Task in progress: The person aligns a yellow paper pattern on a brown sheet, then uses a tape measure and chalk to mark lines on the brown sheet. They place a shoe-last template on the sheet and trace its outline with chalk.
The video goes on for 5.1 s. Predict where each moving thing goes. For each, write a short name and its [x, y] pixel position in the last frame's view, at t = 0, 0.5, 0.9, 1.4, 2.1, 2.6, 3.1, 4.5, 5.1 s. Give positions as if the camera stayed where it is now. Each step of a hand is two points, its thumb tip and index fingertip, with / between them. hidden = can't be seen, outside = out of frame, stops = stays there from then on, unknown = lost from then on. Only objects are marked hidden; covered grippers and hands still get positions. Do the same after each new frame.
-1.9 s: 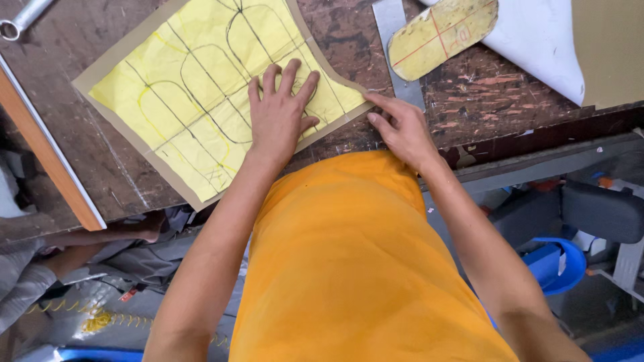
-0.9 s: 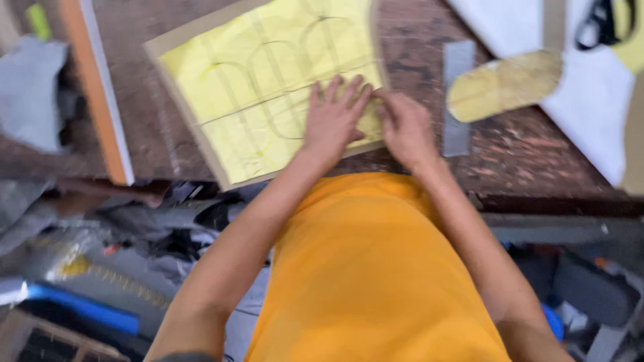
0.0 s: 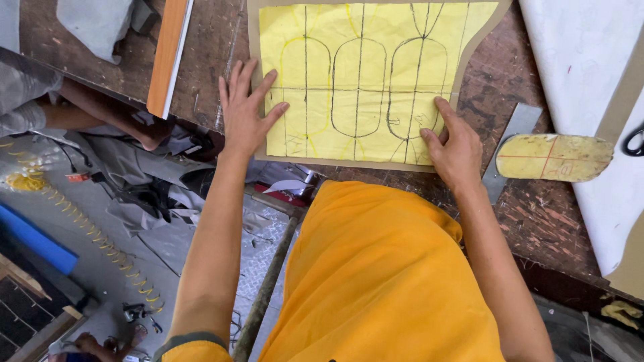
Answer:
yellow paper pattern with three ovals: [362, 82] [363, 81] [360, 84] [360, 76] [357, 77] [365, 80] [359, 74] [377, 89] [377, 89]
left hand: [287, 107]/[275, 73] [276, 132]/[275, 74] [273, 131]/[275, 69] [275, 130]/[273, 65] [404, 118]/[421, 86] [419, 135]/[446, 86] [419, 141]/[445, 86] [429, 141]/[453, 88] [430, 143]/[456, 86]
right hand: [425, 134]/[441, 98] [426, 130]/[442, 94] [426, 129]/[441, 92] [429, 123]/[446, 87] [432, 128]/[450, 92] [441, 152]/[455, 124] [448, 179]/[455, 156] [476, 159]/[492, 134] [477, 155]/[496, 127]

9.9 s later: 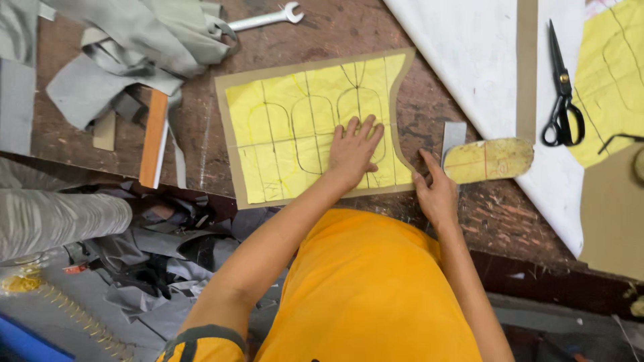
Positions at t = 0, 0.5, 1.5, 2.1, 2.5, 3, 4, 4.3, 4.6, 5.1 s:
short steel ruler: [452, 151] [452, 151] [452, 151] [452, 151] [452, 151] [452, 151] [452, 151] [455, 165] [451, 163] [458, 161]
left hand: [373, 171]/[381, 125] [377, 172]/[386, 125] [376, 175]/[386, 127] [371, 177]/[378, 130] [370, 179]/[377, 128] [364, 173]/[376, 127] [363, 171]/[377, 123] [361, 170]/[376, 122] stops
right hand: [416, 177]/[425, 152] [421, 178]/[429, 154] [415, 202]/[415, 179] [412, 203]/[413, 182] [409, 198]/[410, 176] [388, 183]/[386, 159] [399, 198]/[401, 184] [421, 194]/[427, 185] [423, 191]/[434, 177] [416, 193]/[422, 182]

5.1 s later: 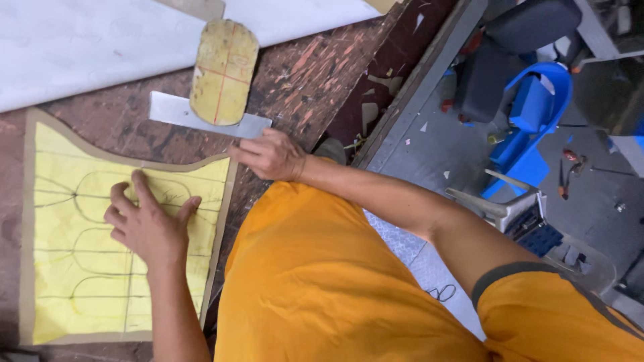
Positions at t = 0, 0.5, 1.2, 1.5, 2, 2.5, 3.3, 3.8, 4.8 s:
yellow paper pattern with three ovals: [121, 246] [121, 246] [121, 246] [121, 246] [121, 246] [121, 246] [120, 241] [113, 258] [113, 286]
left hand: [198, 204]/[138, 175] [196, 204]/[134, 176] [201, 203]/[137, 176] [201, 202]/[137, 178] [196, 205]/[127, 183] [212, 178]/[144, 150] [210, 183]/[143, 157] [211, 187]/[145, 158] [136, 304]/[84, 315]
right hand: [244, 155]/[230, 147] [242, 159]/[230, 152] [245, 151]/[230, 147] [244, 152]/[231, 146] [238, 153]/[223, 145] [218, 162]/[188, 151] [247, 151]/[229, 144] [202, 183]/[175, 175] [190, 196]/[147, 182]

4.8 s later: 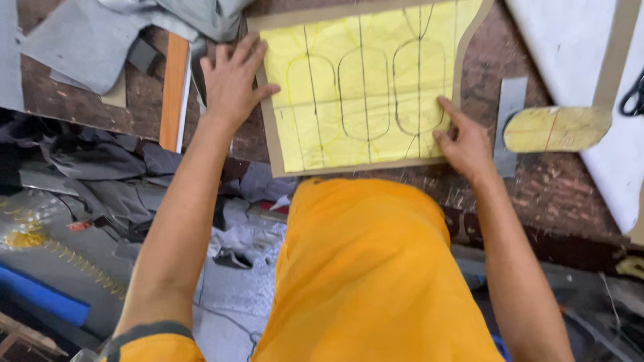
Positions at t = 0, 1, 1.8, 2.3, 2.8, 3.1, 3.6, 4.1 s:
yellow paper pattern with three ovals: [364, 90] [344, 94] [360, 85] [361, 84] [361, 83] [361, 82] [358, 80] [351, 81]
left hand: [274, 93]/[259, 42] [270, 97]/[258, 37] [261, 41]/[256, 43] [261, 38]/[256, 45] [263, 37]/[257, 44] [265, 41]/[257, 45] [290, 114]/[284, 75] [278, 125]/[270, 67]
right hand: [436, 133]/[443, 94] [430, 129]/[436, 89] [434, 130]/[442, 90] [435, 129]/[443, 90] [428, 128]/[443, 90] [425, 129]/[442, 90] stops

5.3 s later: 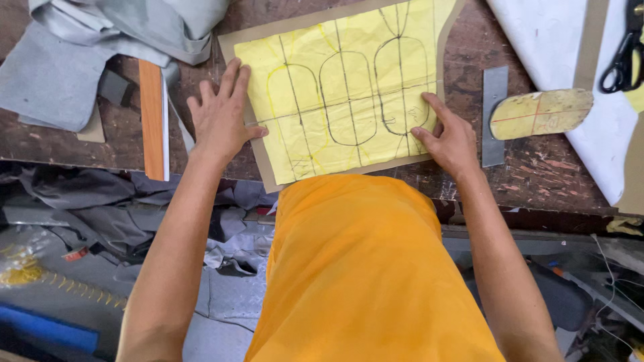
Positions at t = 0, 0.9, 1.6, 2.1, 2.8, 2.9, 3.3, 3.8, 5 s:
yellow paper pattern with three ovals: [346, 96] [368, 98] [374, 91] [366, 93] [364, 89] stops
left hand: [260, 141]/[243, 68] [395, 135]/[409, 92] [395, 134]/[415, 85] [391, 139]/[410, 86] [393, 136]/[412, 81] [393, 136]/[412, 81] [394, 136]/[413, 78] [393, 138]/[412, 82] [391, 127]/[408, 71]
right hand: [413, 134]/[426, 93] [429, 141]/[433, 106] [444, 166]/[441, 138] [447, 169]/[450, 145] [458, 162]/[466, 145] [458, 162]/[465, 145] [459, 158]/[465, 139] [458, 159]/[461, 144] [417, 150]/[416, 121]

